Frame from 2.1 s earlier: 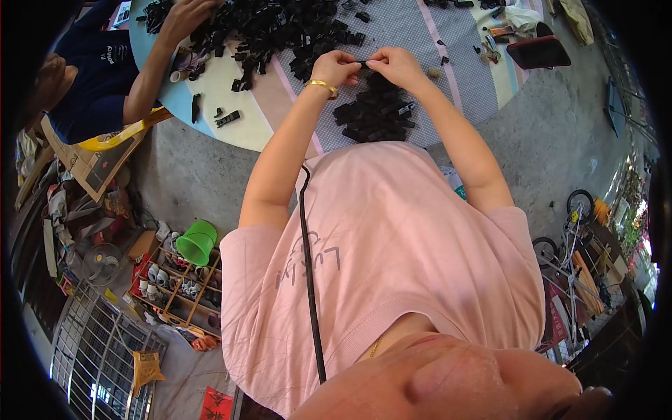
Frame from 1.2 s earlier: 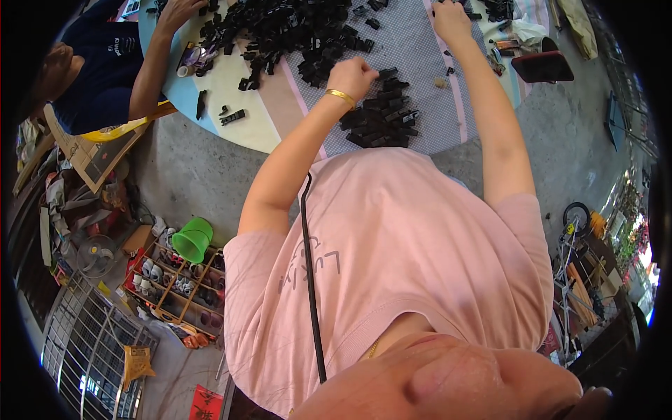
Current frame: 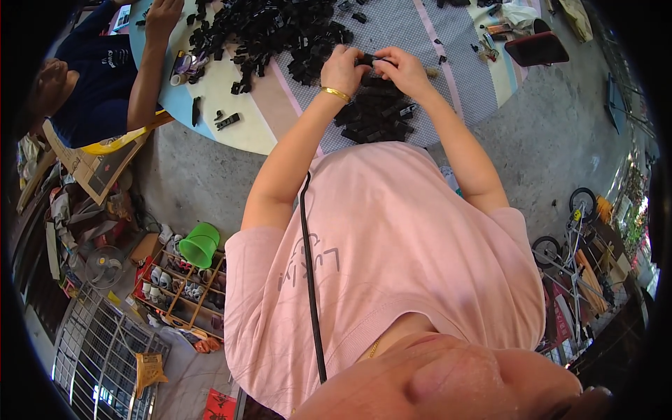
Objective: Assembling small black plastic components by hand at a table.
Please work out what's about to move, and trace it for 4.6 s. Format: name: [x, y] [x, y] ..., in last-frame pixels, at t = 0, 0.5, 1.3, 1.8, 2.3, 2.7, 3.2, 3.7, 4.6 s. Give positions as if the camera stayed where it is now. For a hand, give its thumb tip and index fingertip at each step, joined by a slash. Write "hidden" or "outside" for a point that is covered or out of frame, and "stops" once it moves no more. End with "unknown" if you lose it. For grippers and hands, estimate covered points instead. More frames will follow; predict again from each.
long black plastic piece: [374, 59] [364, 62] [366, 63] [367, 63] [374, 76] [374, 76] hidden hidden hidden
long black plastic piece: hidden hidden hidden hidden hidden [437, 1] [364, 49] [363, 60] [361, 60]
left hand: [363, 68]/[360, 57] [359, 60]/[353, 64] [361, 62]/[356, 67] [362, 62]/[356, 69] [360, 75]/[352, 80] [358, 43]/[341, 39] [368, 60]/[360, 59] [360, 66]/[352, 56] [352, 54]/[347, 58]
right hand: [378, 61]/[375, 54] [367, 61]/[367, 61] [370, 62]/[374, 65] [370, 63]/[376, 67] [415, 13]/[419, 10] [440, 6]/[444, 4] [367, 55]/[366, 47] [369, 64]/[364, 57] [359, 53]/[365, 56]

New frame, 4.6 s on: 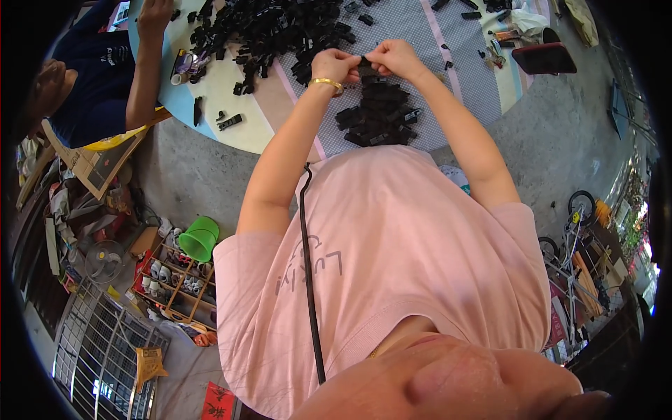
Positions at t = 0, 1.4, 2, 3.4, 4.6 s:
long black plastic piece: [364, 62] [363, 71] [364, 67] [367, 69] [382, 78]
left hand: [355, 56]/[351, 59] [358, 67]/[353, 70] [360, 75]/[356, 63] [361, 68]/[356, 67] [360, 60]/[359, 64]
right hand: [363, 55]/[369, 57] [366, 65]/[370, 67] [369, 63]/[370, 68] [369, 65]/[380, 68] [418, 21]/[423, 16]

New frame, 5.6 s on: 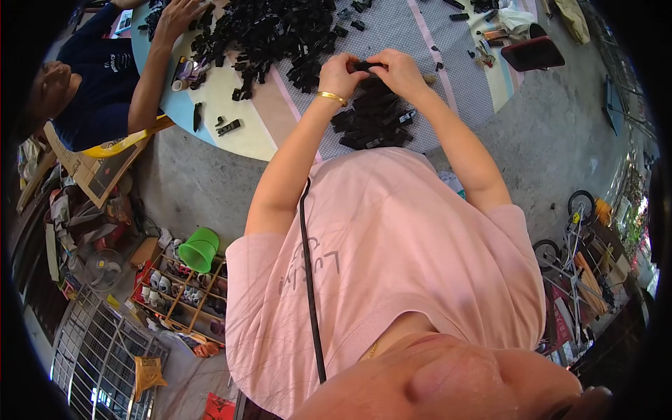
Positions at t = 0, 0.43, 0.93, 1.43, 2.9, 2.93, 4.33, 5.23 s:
long black plastic piece: [459, 17] [459, 17] [459, 17] [449, 19] [368, 69] [368, 69] hidden hidden
left hand: [360, 72]/[354, 63] [361, 64]/[358, 67] [360, 63]/[356, 66] [335, 46]/[324, 41] [356, 67]/[358, 64] [357, 68]/[359, 64] [358, 78]/[356, 78] [362, 90]/[357, 87]
right hand: [372, 68]/[369, 59] [369, 62]/[371, 61] [368, 61]/[383, 60] [450, 24]/[445, 13] [374, 73]/[372, 65] [374, 72]/[372, 64] [394, 45]/[400, 41] [411, 20]/[409, 10]

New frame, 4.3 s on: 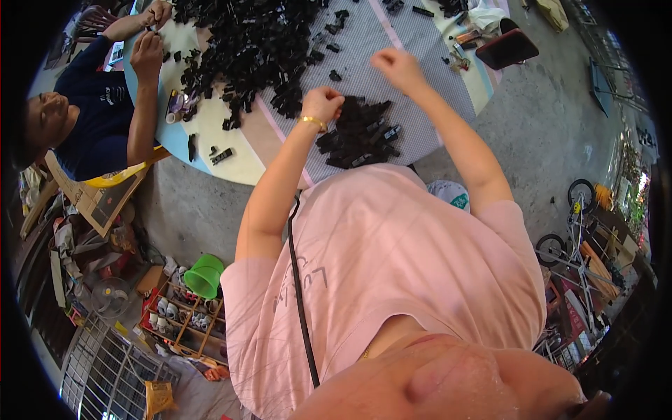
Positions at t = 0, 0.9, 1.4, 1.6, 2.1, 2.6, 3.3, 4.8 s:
bunch of black plastic pieces: hidden outside outside outside [356, 24] [356, 27] hidden hidden
long black plastic piece: hidden [465, 19] [465, 19] [465, 19] [465, 19] [429, 18] [366, 77] [349, 86]
left hand: [340, 99]/[338, 99] [344, 111]/[339, 108] [342, 114]/[338, 112] [342, 115]/[338, 112] [345, 110]/[341, 109] [349, 109]/[345, 106] [335, 78]/[335, 71] [341, 84]/[339, 87]
right hand: [371, 63]/[376, 58] [384, 36]/[381, 26] outside outside [354, 9]/outside [428, 23]/[429, 19] [369, 81]/[362, 66] [352, 85]/[350, 80]

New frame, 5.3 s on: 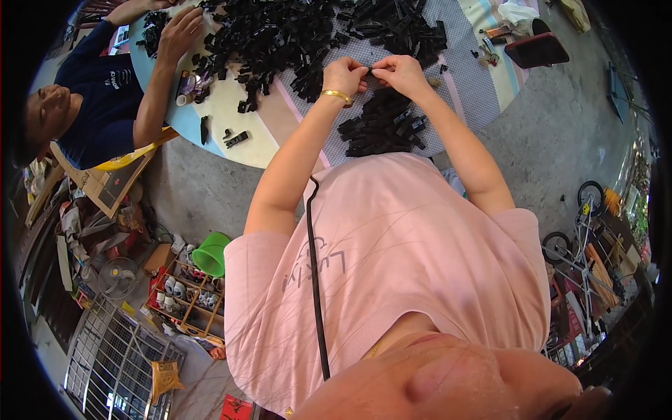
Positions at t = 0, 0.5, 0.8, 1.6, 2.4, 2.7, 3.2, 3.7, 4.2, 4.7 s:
long black plastic piece: [370, 71] [372, 71] [369, 94] hidden hidden hidden hidden hidden hidden hidden
long black plastic piece: hidden hidden hidden [472, 16] [354, 71] [352, 75] [357, 78] [359, 76] [364, 90] [367, 87]
left hand: [364, 68]/[361, 71] [361, 68]/[358, 71] [351, 92]/[346, 92] [320, 75]/[313, 74] [357, 75]/[345, 70] [349, 80]/[344, 73] [350, 80]/[345, 76] [351, 75]/[348, 77] [324, 87]/[318, 81] [317, 97]/[309, 95]
right hand: [373, 72]/[373, 69] [380, 66]/[387, 60] [491, 39]/[492, 36] [469, 23]/[471, 14] [360, 76]/[353, 68] [361, 80]/[353, 73] [359, 80]/[353, 73] [358, 71]/[364, 72] [369, 87]/[373, 83] [430, 67]/[426, 60]

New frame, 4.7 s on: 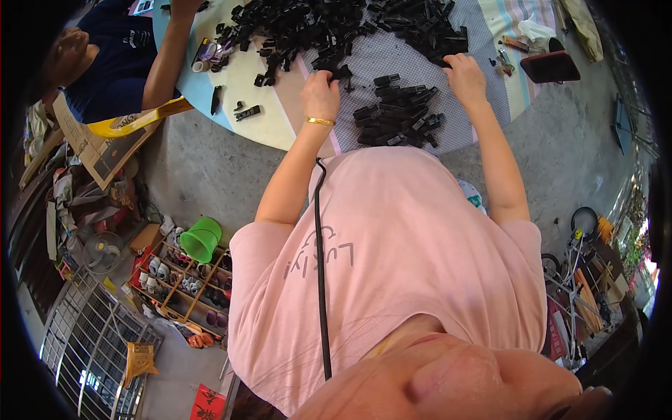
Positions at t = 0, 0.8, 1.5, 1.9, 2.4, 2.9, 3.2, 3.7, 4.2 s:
long black plastic piece: [443, 64] [385, 54] [379, 61] [379, 59] [375, 59] [380, 76] [387, 78] [387, 78] hidden
small black plastic clip: [338, 73] [357, 66] [371, 61] hidden hidden hidden hidden hidden hidden
long black plastic piece: hidden hidden hidden hidden hidden hidden hidden [425, 56] [391, 56]
small black plastic clip: hidden hidden hidden hidden hidden [344, 74] [351, 71] [384, 64] [383, 55]
left hand: [335, 82]/[328, 79] [383, 62]/[383, 62] [370, 69]/[359, 61] [369, 60]/[365, 63] [370, 59]/[366, 63] [344, 58]/[340, 57] [350, 71]/[343, 69] [381, 64]/[382, 59] [373, 56]/[377, 48]
right hand: [448, 69]/[446, 61] [391, 60]/[390, 50] [385, 64]/[383, 56] [381, 64]/[379, 55] [376, 57]/[383, 60] [386, 75]/[388, 71] [410, 62]/[411, 57] [422, 62]/[423, 53] [391, 62]/[390, 52]

